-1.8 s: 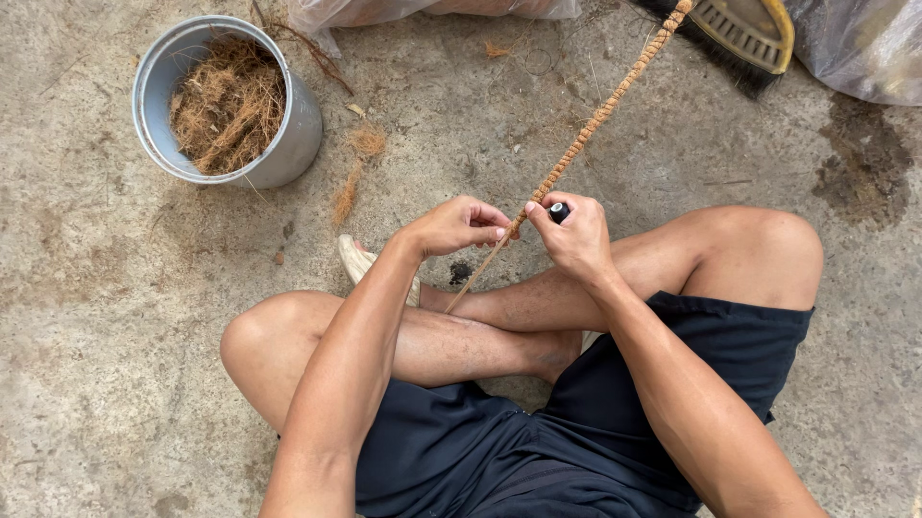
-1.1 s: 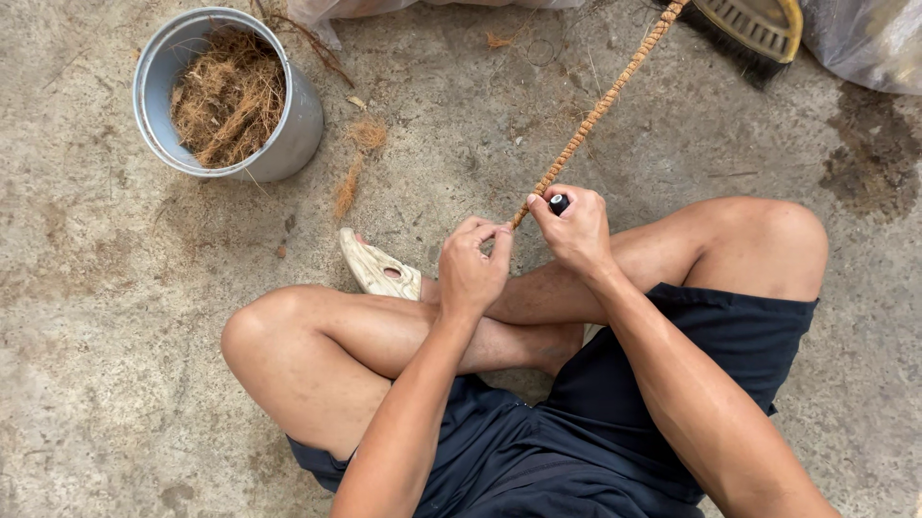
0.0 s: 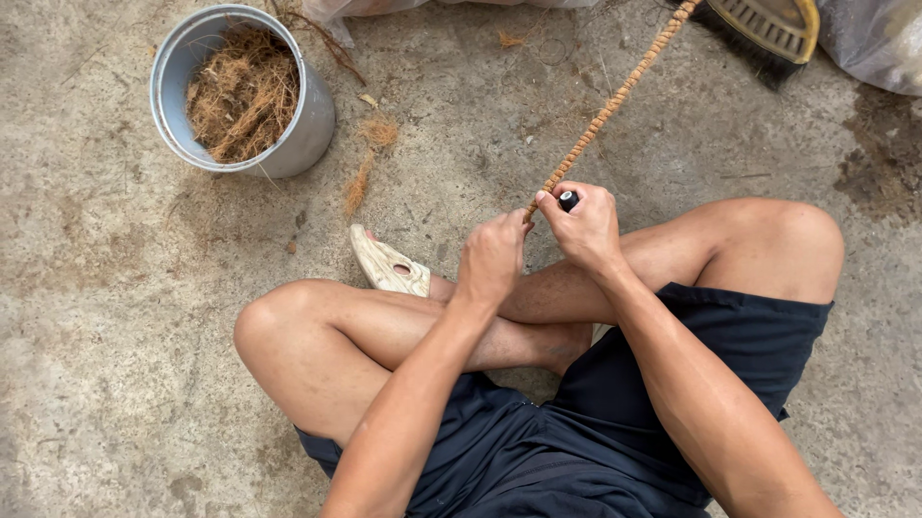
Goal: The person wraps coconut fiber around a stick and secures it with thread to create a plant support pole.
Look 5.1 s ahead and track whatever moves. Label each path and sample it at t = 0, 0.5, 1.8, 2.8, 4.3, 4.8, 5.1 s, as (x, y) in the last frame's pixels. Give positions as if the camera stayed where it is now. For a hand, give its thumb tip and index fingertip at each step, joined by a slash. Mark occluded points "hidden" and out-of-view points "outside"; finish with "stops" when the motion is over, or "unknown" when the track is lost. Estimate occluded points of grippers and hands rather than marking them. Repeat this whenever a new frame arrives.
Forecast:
fiber-wrapped wooden stick: (586, 138) (596, 189) (466, 388) (533, 492) (637, 271) (653, 218) (657, 194)
black thread spool: (568, 200) (567, 236) (599, 261) (410, 348) (602, 292) (614, 256) (629, 232)
left hand: (527, 219)/(523, 217) (542, 222)/(540, 213) (423, 356)/(423, 350) (472, 452)/(475, 436) (488, 291)/(472, 264) (507, 278)/(511, 258) (512, 253)/(502, 243)
right hand: (540, 192)/(550, 207) (555, 228)/(572, 239) (547, 247)/(575, 281) (385, 407)/(446, 385) (550, 253)/(546, 227) (552, 230)/(561, 234) (567, 202)/(577, 223)

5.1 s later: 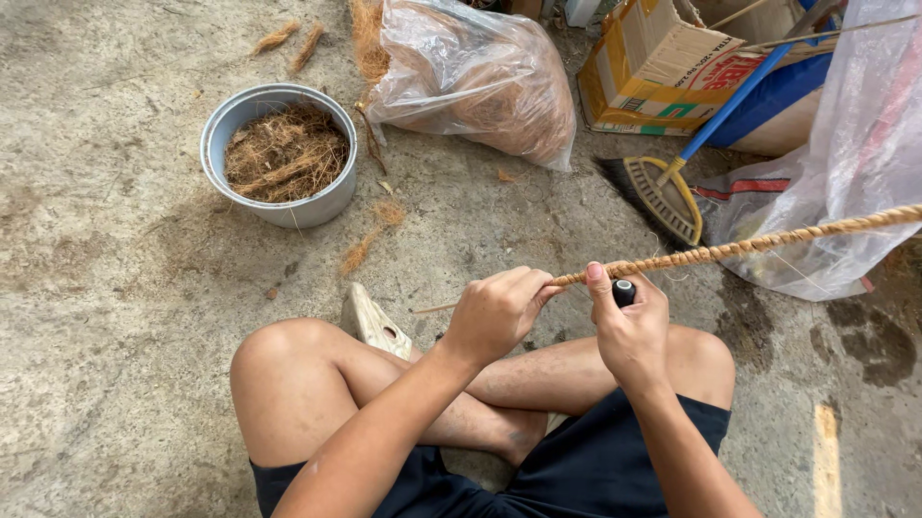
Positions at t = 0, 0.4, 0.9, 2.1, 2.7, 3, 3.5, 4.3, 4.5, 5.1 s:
fiber-wrapped wooden stick: (648, 265) (606, 254) (589, 350) (637, 294) (624, 250) (653, 327) (587, 422) (572, 234) (577, 271) (567, 404)
black thread spool: (624, 292) (551, 279) (525, 286) (626, 341) (580, 332) (544, 329) (545, 321) (532, 320) (506, 301) hidden
left hand: (557, 289)/(546, 285) (539, 273)/(536, 277) (543, 343)/(540, 342) (555, 321)/(551, 316) (552, 285)/(544, 284) (544, 327)/(541, 328) (537, 394)/(539, 390) (504, 291)/(505, 276) (492, 296)/(493, 296) (499, 367)/(504, 366)
right hand: (590, 267)/(586, 287) (544, 280)/(563, 289) (512, 312)/(539, 302) (601, 323)/(594, 337) (547, 311)/(564, 342) (532, 337)/(549, 332) (516, 352)/(562, 362) (494, 294)/(507, 323) (475, 305)/(508, 322) (479, 335)/(511, 368)

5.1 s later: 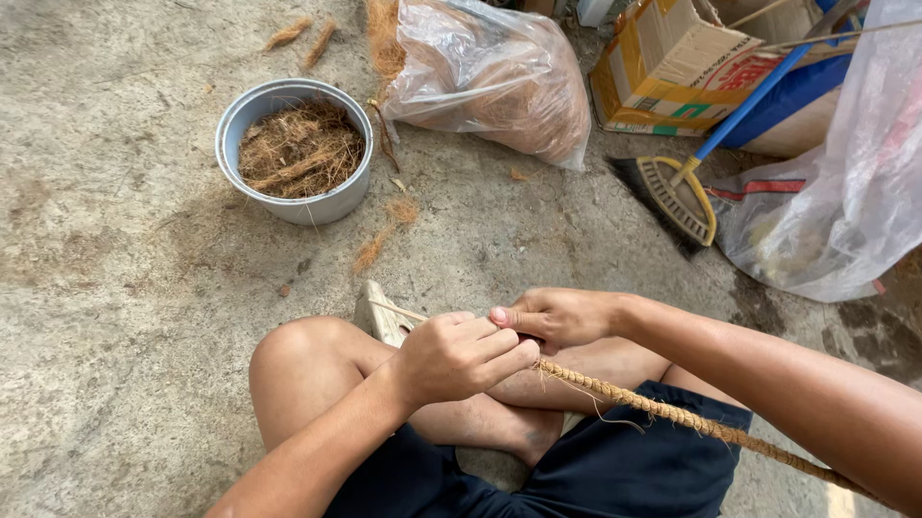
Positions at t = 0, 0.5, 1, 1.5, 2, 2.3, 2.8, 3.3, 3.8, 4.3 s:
fiber-wrapped wooden stick: (591, 384) (599, 390) (532, 391) (546, 221) (602, 229) (607, 245) (600, 228) (572, 218) (563, 248) (575, 242)
black thread spool: hidden hidden (516, 317) (554, 285) (553, 293) (557, 296) (547, 285) (527, 274) stops
left hand: (521, 348)/(526, 347) (528, 358)/(533, 350) (519, 355)/(505, 362) (508, 273)/(518, 291) (535, 272)/(535, 274) (531, 284)/(530, 284) (526, 278)/(525, 279) (512, 277)/(508, 280) stops
right hand: (496, 318)/(527, 352) (512, 370)/(516, 368) (507, 356)/(515, 343) (545, 277)/(538, 300) (535, 291)/(539, 295) (537, 293)/(540, 296) (529, 284)/(533, 291) (510, 274)/(516, 282) (514, 269)/(530, 296) (513, 272)/(528, 297)

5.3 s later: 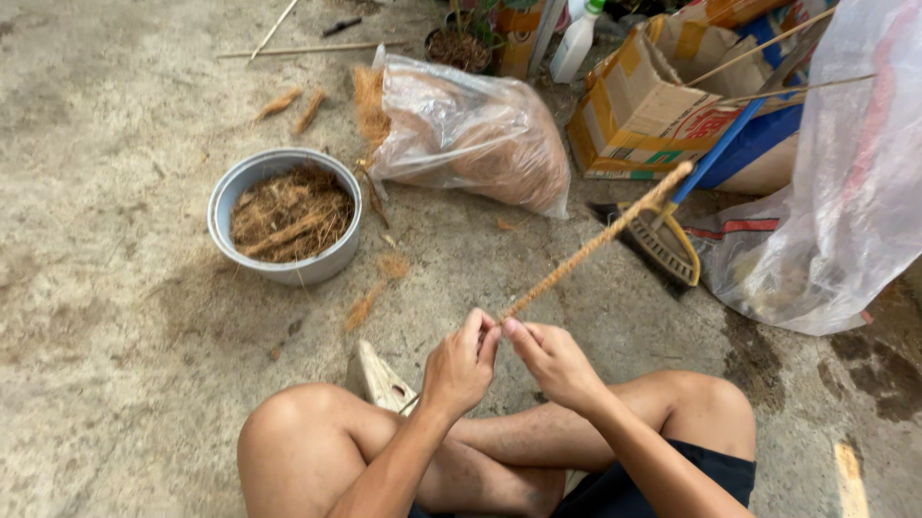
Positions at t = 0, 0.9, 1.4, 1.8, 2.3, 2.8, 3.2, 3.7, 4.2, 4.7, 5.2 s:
fiber-wrapped wooden stick: (540, 288) (541, 262) (525, 263) (557, 273) (551, 270) (545, 264) (531, 266) (515, 256) (517, 265) (512, 263) (533, 265)
black thread spool: hidden (534, 336) (533, 341) (532, 343) (550, 347) (548, 353) (543, 354) (525, 346) (526, 344) (524, 348) (533, 341)
long tuft of coconut fiber: (362, 307) (362, 307) (362, 307) (362, 307) (362, 307) (339, 314) (323, 319) (475, 312) (488, 332) (495, 319) (506, 314)
left hand: (500, 328)/(491, 328) (505, 323)/(506, 323) (509, 333)/(507, 324) (511, 340)/(505, 331) (448, 305)/(445, 306) (396, 310)/(369, 284) (359, 311)/(356, 305) (467, 318)/(469, 292) (487, 339)/(479, 331) (494, 325)/(489, 307) (491, 310)/(492, 316)
right hand: (508, 322)/(522, 355) (511, 334)/(520, 346) (510, 330)/(508, 334) (510, 331)/(511, 325) (529, 337)/(530, 337) (525, 343)/(522, 344) (521, 341)/(521, 347) (503, 335)/(494, 343) (504, 333)/(497, 337) (501, 335)/(498, 338) (511, 327)/(504, 336)

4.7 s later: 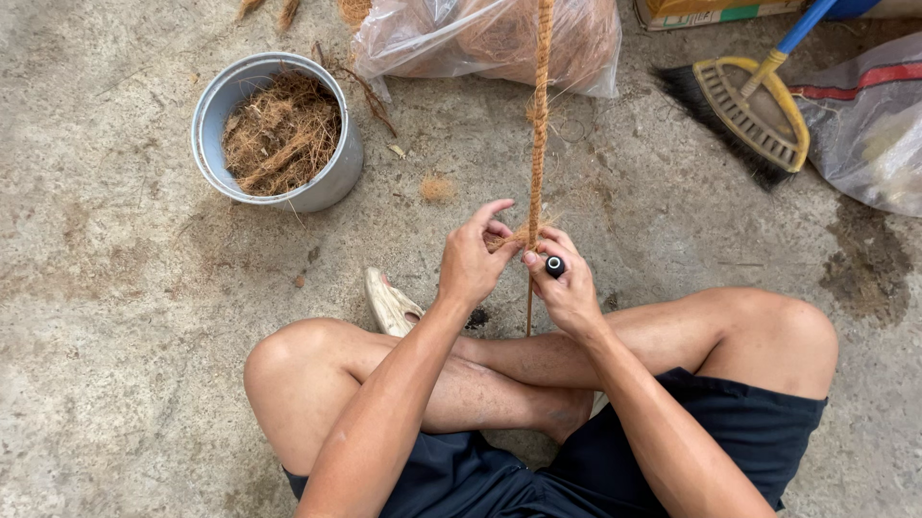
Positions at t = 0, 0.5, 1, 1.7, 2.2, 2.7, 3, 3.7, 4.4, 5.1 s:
fiber-wrapped wooden stick: (537, 161) (566, 160) (554, 172) (570, 173) (539, 164) (579, 173) (571, 173) (570, 180) (589, 172) (590, 178)
black thread spool: (555, 266) (566, 257) (562, 256) (571, 250) (558, 263) (580, 247) (577, 249) (573, 242) (580, 239) (581, 241)
long tuft of coconut fiber: (511, 239) (527, 232) (529, 230) (539, 227) (525, 230) (540, 228) (535, 230) (533, 234) (541, 243) (546, 237)
left hand: (518, 242)/(512, 219) (514, 224)/(519, 229) (529, 243)/(520, 229) (528, 238)/(527, 238) (526, 236)/(516, 239) (535, 236)/(526, 241) (528, 236)/(530, 233) (528, 242)/(528, 226) (526, 235)/(536, 243) (549, 251)/(546, 248)
right hand: (524, 254)/(525, 255) (537, 244)/(532, 254) (534, 244)/(529, 249) (541, 237)/(538, 249) (529, 251)/(532, 251) (551, 232)/(546, 244) (546, 236)/(541, 248) (545, 236)/(543, 245) stops

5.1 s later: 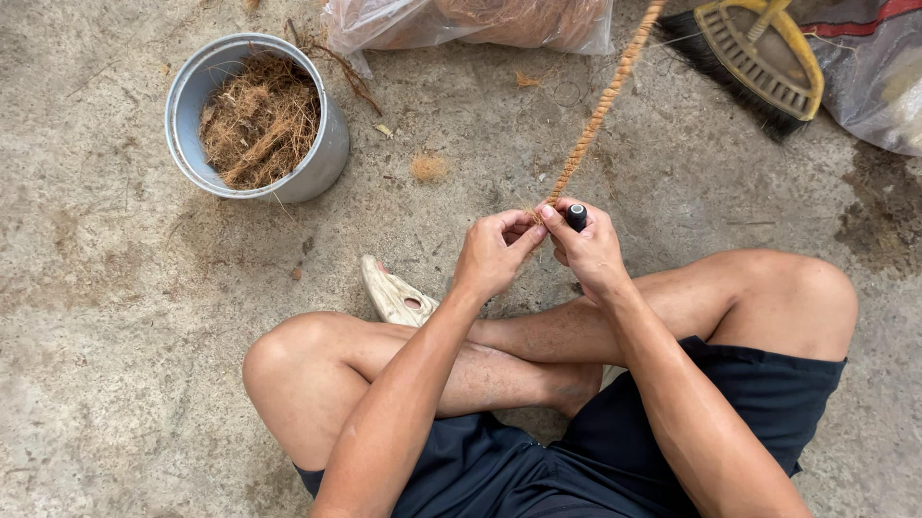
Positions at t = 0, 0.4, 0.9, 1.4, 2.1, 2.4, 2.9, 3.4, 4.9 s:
fiber-wrapped wooden stick: (582, 147) (594, 158) (584, 162) (581, 165) (634, 132) (626, 131) (614, 134) (621, 120) (524, 72)
black thread spool: (576, 216) (578, 216) (576, 218) (587, 213) (607, 217) (601, 220) (596, 218) (597, 214) (537, 143)
long tuft of coconut fiber: (534, 219) (534, 222) (533, 230) (536, 242) hidden hidden hidden hidden hidden
left hand: (543, 230)/(541, 226) (543, 229)/(532, 224) (542, 240)/(543, 228) (531, 230)/(546, 230) (447, 181)/(444, 170) (429, 155)/(443, 181) (418, 153)/(419, 142) (425, 169)/(427, 145) (451, 160)/(451, 164)
right hand: (544, 210)/(541, 220) (546, 210)/(545, 221) (543, 213)/(546, 229) (557, 207)/(549, 214) (572, 206)/(567, 210) (568, 213)/(563, 217) (564, 214)/(557, 218) (564, 209)/(558, 213) (516, 146)/(535, 163)

